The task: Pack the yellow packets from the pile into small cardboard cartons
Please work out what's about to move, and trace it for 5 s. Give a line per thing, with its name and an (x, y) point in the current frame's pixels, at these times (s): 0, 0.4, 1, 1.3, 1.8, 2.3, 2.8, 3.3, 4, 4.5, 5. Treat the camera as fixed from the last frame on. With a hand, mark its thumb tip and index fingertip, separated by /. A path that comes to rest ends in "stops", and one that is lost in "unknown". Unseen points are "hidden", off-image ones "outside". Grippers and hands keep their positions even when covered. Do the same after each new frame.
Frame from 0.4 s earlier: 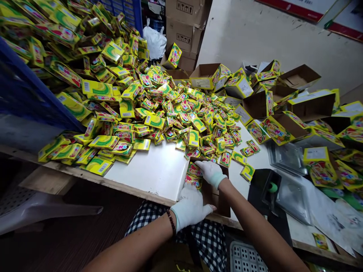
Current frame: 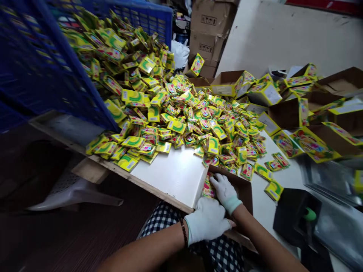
yellow packet: hidden hidden (223, 189) (234, 215) (230, 217) (237, 219) stops
yellow packet: hidden hidden hidden hidden (160, 155) (190, 173) (237, 201) stops
yellow packet: hidden hidden hidden hidden hidden hidden (146, 146) (154, 152) (241, 185) (233, 185) (232, 186)
left hand: (236, 227)/(221, 213) (135, 148)/(138, 139) (215, 196)/(214, 186) (159, 153)/(161, 142) (155, 162)/(154, 158) (182, 177)/(186, 169) (156, 147)/(145, 138) (157, 158)/(148, 147) (238, 213)/(233, 215) (241, 223)/(230, 213) (242, 221)/(229, 210)
right hand: (216, 184)/(209, 178) (218, 186)/(211, 179) (225, 190)/(219, 182) (234, 213)/(230, 207) (228, 214)/(225, 203) (215, 181)/(211, 177) (244, 198)/(237, 189) (234, 201)/(229, 188) (246, 184)/(241, 180) (235, 185)/(233, 182) (233, 187)/(233, 180)

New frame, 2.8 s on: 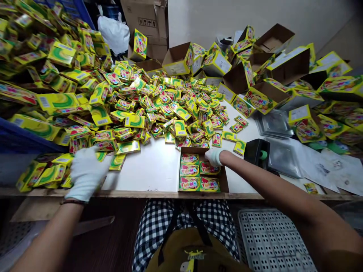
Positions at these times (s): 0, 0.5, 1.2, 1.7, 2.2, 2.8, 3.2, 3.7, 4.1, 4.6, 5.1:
yellow packet: (103, 156) (117, 159) (211, 156) (206, 159) (205, 160) (205, 160) (206, 158) (206, 160) hidden hidden hidden
left hand: (116, 153)/(99, 148) (122, 164)/(108, 156) (209, 181)/(208, 184) (216, 187)/(208, 183) (216, 185)/(207, 180) (214, 186)/(200, 166) (215, 187)/(200, 167) (214, 188)/(202, 172) stops
right hand: (215, 166)/(210, 161) (210, 172)/(205, 163) (214, 154)/(210, 152) (207, 158)/(206, 156) (207, 160)/(205, 155) (206, 157)/(208, 157) (207, 159)/(203, 156) (208, 157)/(206, 157) (209, 163)/(205, 158) (210, 164)/(203, 158) (209, 163)/(207, 158)

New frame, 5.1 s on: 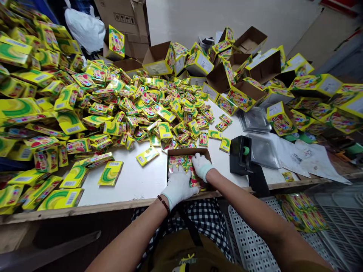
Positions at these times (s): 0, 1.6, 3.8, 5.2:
stack of yellow packets: hidden (115, 180) (103, 185) (174, 188)
left hand: (200, 188)/(190, 172) (114, 183)/(118, 175) (128, 189)/(111, 174) (170, 187)/(165, 175)

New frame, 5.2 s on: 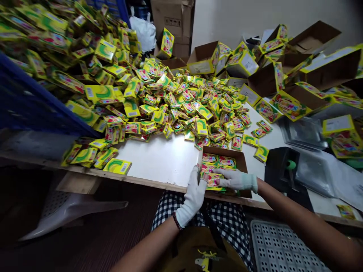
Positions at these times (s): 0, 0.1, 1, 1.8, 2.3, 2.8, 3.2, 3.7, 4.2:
bunch of yellow packets: (91, 154) (91, 154) (91, 154) (112, 155) (155, 167) (174, 167) (178, 162) (167, 155) (166, 161)
left hand: (205, 176)/(198, 164) (207, 179)/(201, 163) (205, 182)/(200, 169) (100, 150)/(95, 150) (135, 160)/(130, 155) (155, 170)/(160, 164) (152, 165)/(154, 160) (155, 161)/(157, 157) (160, 167)/(164, 161)

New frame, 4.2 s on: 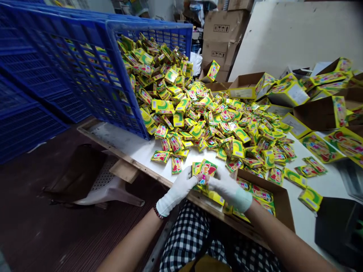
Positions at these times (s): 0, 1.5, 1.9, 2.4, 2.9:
bunch of yellow packets: (203, 172) (206, 174) (199, 175) (179, 168) (177, 157)
left hand: (204, 176)/(205, 171) (184, 168)/(175, 163) (179, 167)/(180, 160) (176, 162)/(180, 158) (177, 171)/(172, 152)
right hand: (205, 175)/(204, 164) (209, 169)/(207, 164) (198, 175)/(198, 165) (179, 179)/(174, 162) (175, 171)/(182, 149)

